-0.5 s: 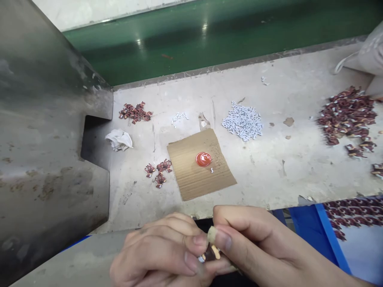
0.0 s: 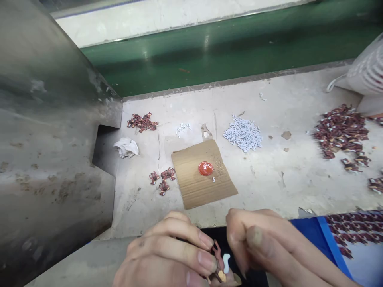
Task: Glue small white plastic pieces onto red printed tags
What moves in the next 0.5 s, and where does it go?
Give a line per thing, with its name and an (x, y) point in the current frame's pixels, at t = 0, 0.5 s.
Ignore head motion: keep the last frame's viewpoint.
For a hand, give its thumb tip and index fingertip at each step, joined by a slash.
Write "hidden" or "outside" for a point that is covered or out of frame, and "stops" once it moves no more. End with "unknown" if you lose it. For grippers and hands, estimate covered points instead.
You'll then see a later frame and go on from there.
small dark red tag with white plastic pieces: (220, 267) (205, 226)
left hand: outside (194, 270)/(177, 224)
right hand: (244, 232)/(248, 279) (219, 213)/(221, 229)

